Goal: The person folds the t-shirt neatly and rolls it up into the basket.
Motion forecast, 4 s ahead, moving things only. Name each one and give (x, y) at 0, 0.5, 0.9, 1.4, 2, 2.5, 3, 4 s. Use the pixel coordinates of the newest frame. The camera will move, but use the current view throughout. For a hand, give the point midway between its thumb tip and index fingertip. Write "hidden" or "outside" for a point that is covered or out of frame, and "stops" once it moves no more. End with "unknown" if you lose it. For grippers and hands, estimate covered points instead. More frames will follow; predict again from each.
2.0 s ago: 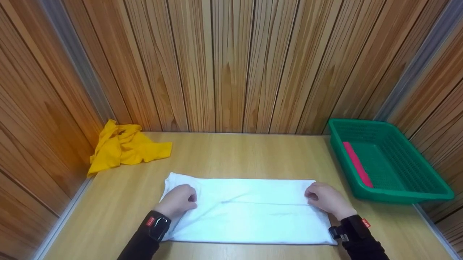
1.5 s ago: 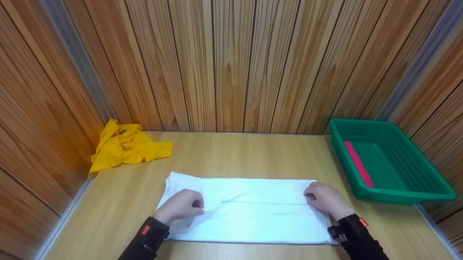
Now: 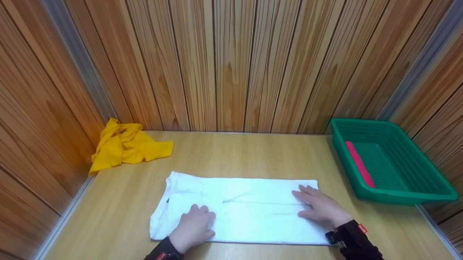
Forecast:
white t-shirt: (245, 209) (244, 210) (244, 209) (244, 197) (243, 182) stops
left hand: (216, 227) (207, 221) (207, 221) (209, 205) (210, 188) (210, 178) (208, 175) (229, 191)
right hand: (299, 202) (300, 203) (300, 203) (300, 197) (296, 181) (295, 182) (297, 190) (285, 183)

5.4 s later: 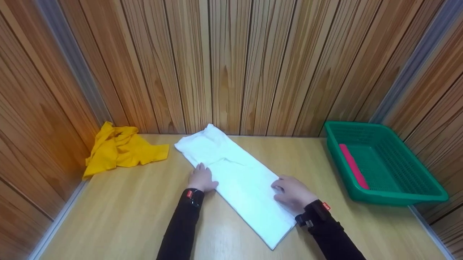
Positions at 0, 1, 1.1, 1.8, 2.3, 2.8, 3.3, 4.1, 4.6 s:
left hand: (216, 175) (216, 175) (219, 178) (252, 215) (255, 219) (249, 214) (239, 199) (238, 189) (238, 186)
right hand: (276, 192) (274, 193) (272, 187) (253, 180) (249, 183) (250, 183) (251, 187) (250, 199) (245, 202)

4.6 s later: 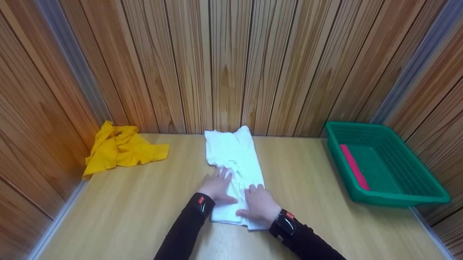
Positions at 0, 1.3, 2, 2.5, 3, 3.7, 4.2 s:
left hand: (238, 186) (247, 203) (248, 203) (249, 202) (249, 202) (235, 200) (224, 214)
right hand: (245, 202) (251, 175) (255, 180) (255, 177) (257, 177) (259, 192) (265, 216)

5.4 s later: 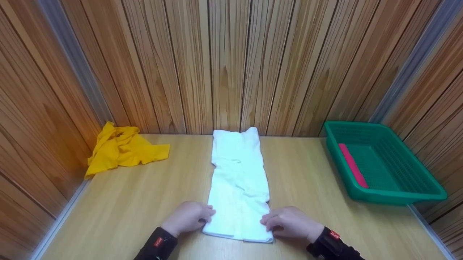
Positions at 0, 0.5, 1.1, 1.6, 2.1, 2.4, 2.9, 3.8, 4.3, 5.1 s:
white t-shirt: (239, 184) (239, 184) (239, 177) (239, 172) (239, 169) (239, 168) (239, 168) (238, 169) (239, 172) (241, 179)
left hand: (212, 222) (214, 221) (216, 208) (218, 185) (218, 178) (217, 178) (213, 179) (212, 199) (212, 205) (214, 217)
right hand: (271, 232) (273, 225) (275, 205) (275, 186) (270, 178) (270, 178) (274, 181) (271, 200) (274, 208) (281, 221)

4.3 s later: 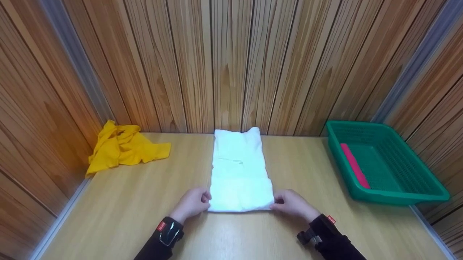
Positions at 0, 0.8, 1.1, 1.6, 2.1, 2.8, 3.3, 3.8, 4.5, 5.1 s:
white t-shirt: (240, 171) (242, 178) (242, 178) (242, 178) (242, 178) (242, 181) (242, 175) stops
left hand: (213, 204) (216, 216) (218, 212) (217, 221) (218, 219) (215, 224) (220, 203) (221, 191) (220, 194) (225, 196)
right hand: (275, 208) (282, 221) (279, 212) (269, 218) (273, 219) (273, 221) (272, 203) (271, 194) (273, 195) (266, 199)

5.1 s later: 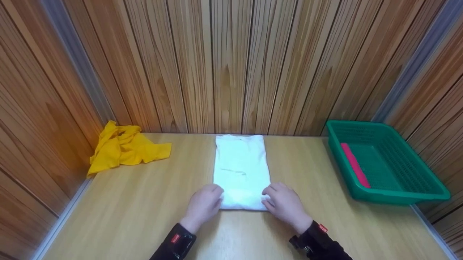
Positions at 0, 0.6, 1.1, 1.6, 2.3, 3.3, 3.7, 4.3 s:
left hand: (225, 196) (219, 206) (218, 206) (217, 211) (217, 218) (218, 202) (220, 192) (221, 192)
right hand: (266, 198) (267, 204) (269, 203) (271, 209) (273, 217) (271, 198) (270, 193) (269, 194)

